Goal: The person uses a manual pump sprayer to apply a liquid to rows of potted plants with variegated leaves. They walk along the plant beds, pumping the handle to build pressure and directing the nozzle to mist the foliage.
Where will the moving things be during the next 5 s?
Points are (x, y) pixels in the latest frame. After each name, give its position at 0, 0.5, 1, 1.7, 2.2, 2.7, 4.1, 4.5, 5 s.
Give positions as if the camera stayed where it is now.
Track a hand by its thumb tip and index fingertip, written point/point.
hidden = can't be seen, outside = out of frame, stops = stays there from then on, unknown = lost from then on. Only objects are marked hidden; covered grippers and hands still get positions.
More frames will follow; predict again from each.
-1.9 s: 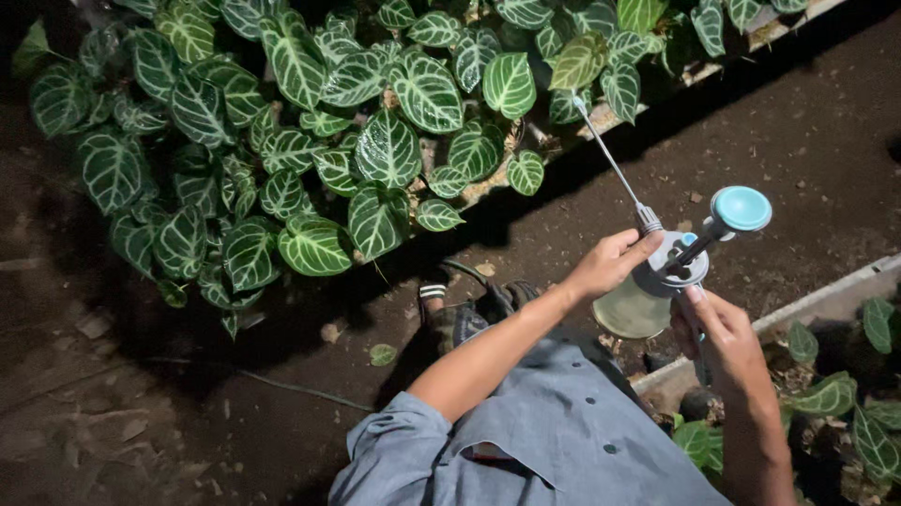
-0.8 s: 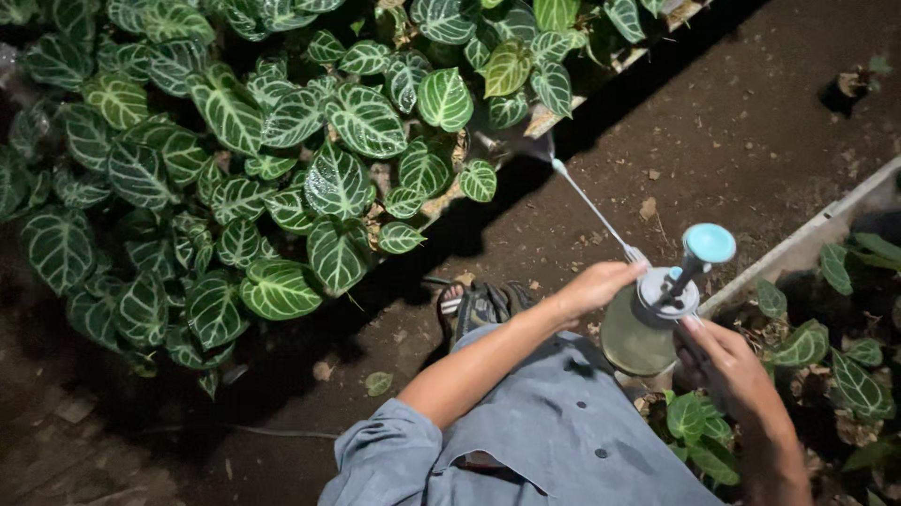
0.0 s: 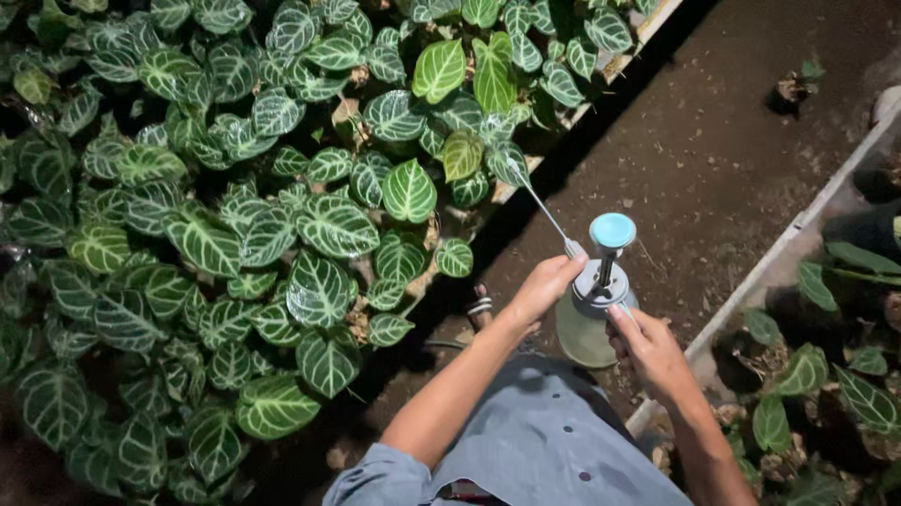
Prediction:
gray pump sprayer with blue knob: (597, 301) (584, 238) (598, 191) (659, 88) (596, 56) (500, 32) (383, 87) (463, 67) (571, 7)
left hand: (581, 260)/(591, 276) (571, 200)/(576, 220) (584, 156)/(592, 171) (627, 55)/(643, 64) (561, 39)/(570, 44) (465, 9)/(480, 20) (340, 80)/(360, 87) outside outside
right hand: (616, 310)/(612, 337) (604, 249)/(599, 275) (625, 198)/(620, 226) (682, 87)/(683, 123) (624, 39)/(627, 75) (520, 7)/(537, 46) (415, 65)/(423, 95) (495, 45)/(509, 80) (579, 40)/(594, 71)

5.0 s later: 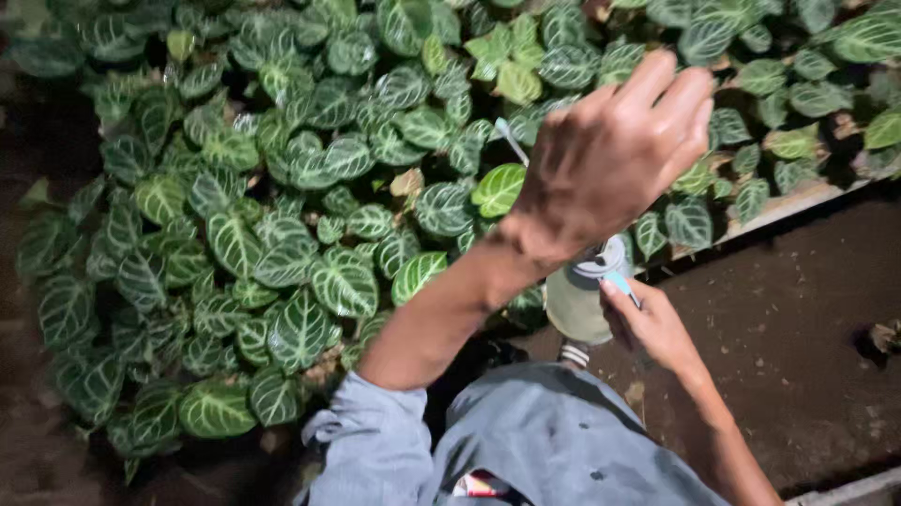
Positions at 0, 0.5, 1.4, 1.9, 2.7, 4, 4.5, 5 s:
gray pump sprayer with blue knob: (591, 281) (713, 281) (740, 265) (683, 224) (631, 212) (726, 290) (787, 353) (848, 411)
left hand: (692, 122)/(672, 110) (854, 157)/(825, 156) (707, 216)/(726, 223) (654, 176)/(673, 182) (606, 168)/(627, 175) (710, 241)/(725, 258) (768, 296)/(789, 316) (827, 352)/(842, 371)
right hand: (607, 284)/(610, 314) (704, 296)/(699, 327) (782, 274)/(769, 306) (721, 229)/(710, 262) (664, 218)/(651, 250) (763, 300)/(738, 325) (832, 366)/(806, 393) outside/(875, 452)

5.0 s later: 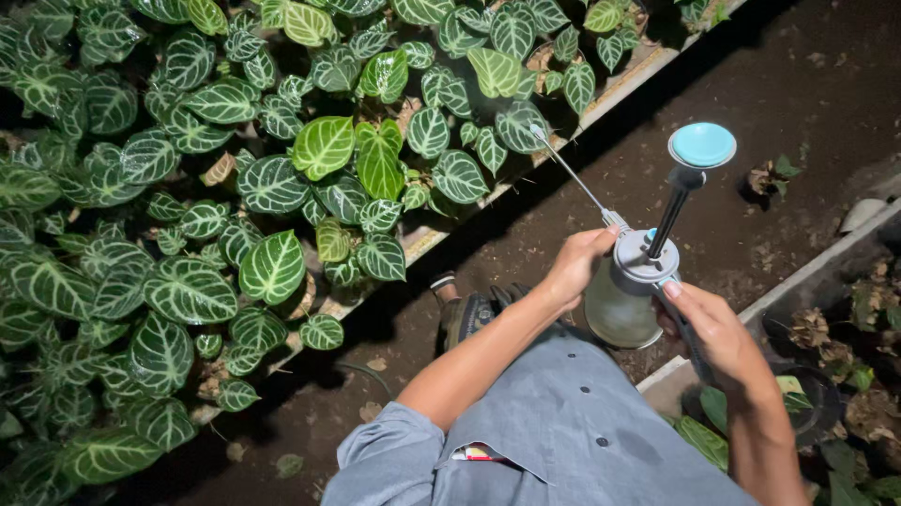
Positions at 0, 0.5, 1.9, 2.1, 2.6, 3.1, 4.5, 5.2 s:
gray pump sprayer with blue knob: (636, 278) (645, 302) (708, 297) (713, 278) (733, 223) (751, 166) (765, 66) outside
left hand: (614, 228)/(634, 241) (610, 272)/(629, 269) (682, 276)/(703, 268) (690, 254)/(709, 250) (717, 203)/(735, 198) (739, 149)/(754, 147) (727, 67)/(735, 65) outside
right hand: (673, 289)/(659, 309) (681, 316)/(666, 334) (746, 312)/(726, 332) (753, 289)/(731, 312) (774, 229)/(748, 254) (793, 161)/(764, 187) (809, 51)/(789, 88) outside

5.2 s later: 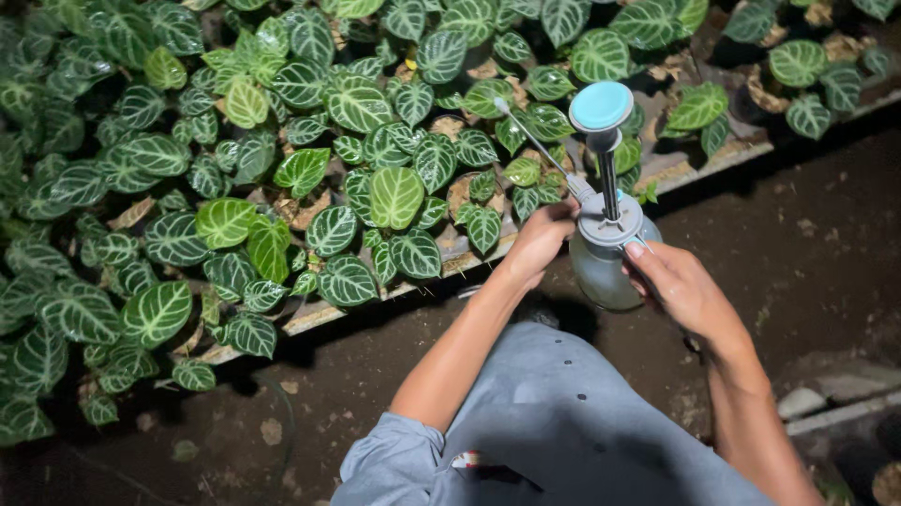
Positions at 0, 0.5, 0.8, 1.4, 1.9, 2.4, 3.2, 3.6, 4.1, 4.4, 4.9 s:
gray pump sprayer with blue knob: (611, 240) (536, 177) (470, 137) (380, 92) (402, 70) (438, 49) outside (508, 25) (548, 78) (569, 133) (581, 163)
left hand: (575, 229)/(585, 219) (505, 177)/(522, 155) (447, 148)/(458, 119) (363, 106)/(367, 68) (395, 71)/(407, 36) (431, 45)/(448, 18) outside (508, 10)/outside outside outside (689, 58)/(694, 31)
right hand: (635, 248)/(630, 282) (556, 176)/(560, 214) (483, 130)/(497, 167) (379, 73)/(403, 114) (397, 33)/(405, 77) (437, 12)/(438, 57) outside outside/(503, 36) (570, 67)/(555, 107) (597, 129)/(580, 163) (628, 170)/(604, 197)

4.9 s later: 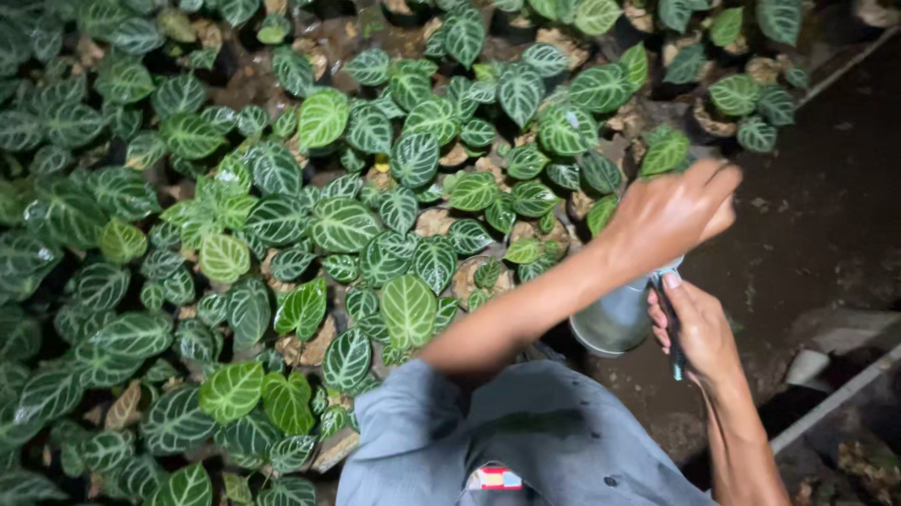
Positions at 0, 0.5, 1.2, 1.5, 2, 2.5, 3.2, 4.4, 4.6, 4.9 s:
gray pump sprayer with blue knob: (631, 288) (683, 313) (797, 391) (815, 424) (866, 412) (889, 356) outside (870, 139) (869, 130) (870, 112)
left hand: (730, 198)/(730, 176) (648, 241)/(634, 243) (791, 342)/(794, 353) (790, 386)/(792, 388) (860, 369)/(857, 367) (886, 312)/(883, 320) outside (834, 112)/(835, 128) (828, 103)/(834, 113) (828, 85)/(834, 91)
right hand: (672, 279)/(651, 303) (721, 325)/(695, 346) (841, 410)/(814, 427) (856, 441)/(840, 463) outside/(887, 447) outside outside outside/(895, 169) outside/(890, 154) outside/(896, 137)

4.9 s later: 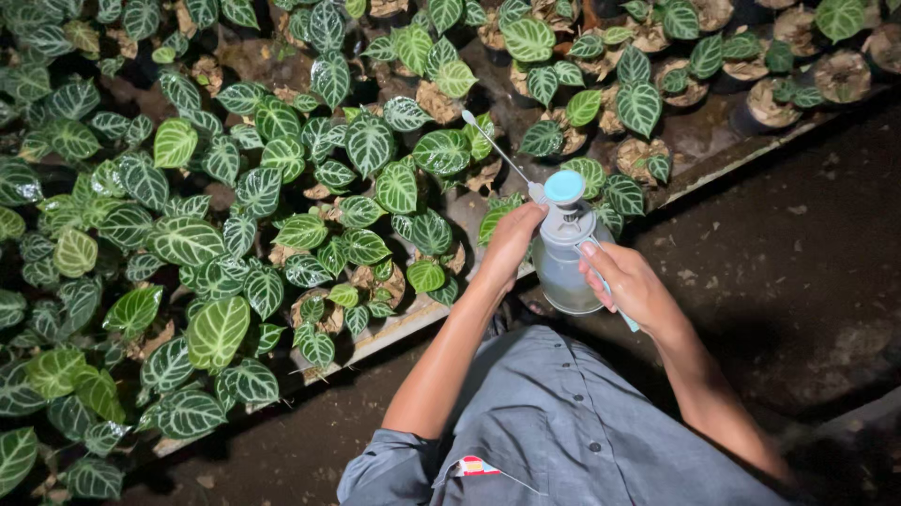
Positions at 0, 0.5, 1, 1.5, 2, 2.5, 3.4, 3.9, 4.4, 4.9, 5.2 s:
gray pump sprayer with blue knob: (570, 245) (562, 257) (592, 275) (590, 294) (578, 301) (567, 301) (578, 247) (672, 238) (726, 269) (722, 343) (711, 379)
left hand: (543, 209)/(556, 215) (538, 224)/(550, 231) (576, 230)/(584, 240) (663, 244)/(652, 222) (642, 255)/(624, 243) (640, 246)/(621, 234) (557, 195)/(577, 203) (651, 182)/(663, 200) (710, 215)/(718, 234) (711, 290)/(713, 312) (699, 331)/(690, 351)
right hand: (589, 247)/(585, 274) (581, 264)/(577, 290) (597, 288)/(586, 308) (574, 307)/(576, 318) (577, 314)/(579, 328) (571, 313)/(574, 330) (605, 254)/(592, 280) (709, 241)/(688, 269) (766, 276)/(743, 302) (761, 356)/(738, 378) (747, 394)/(725, 414)

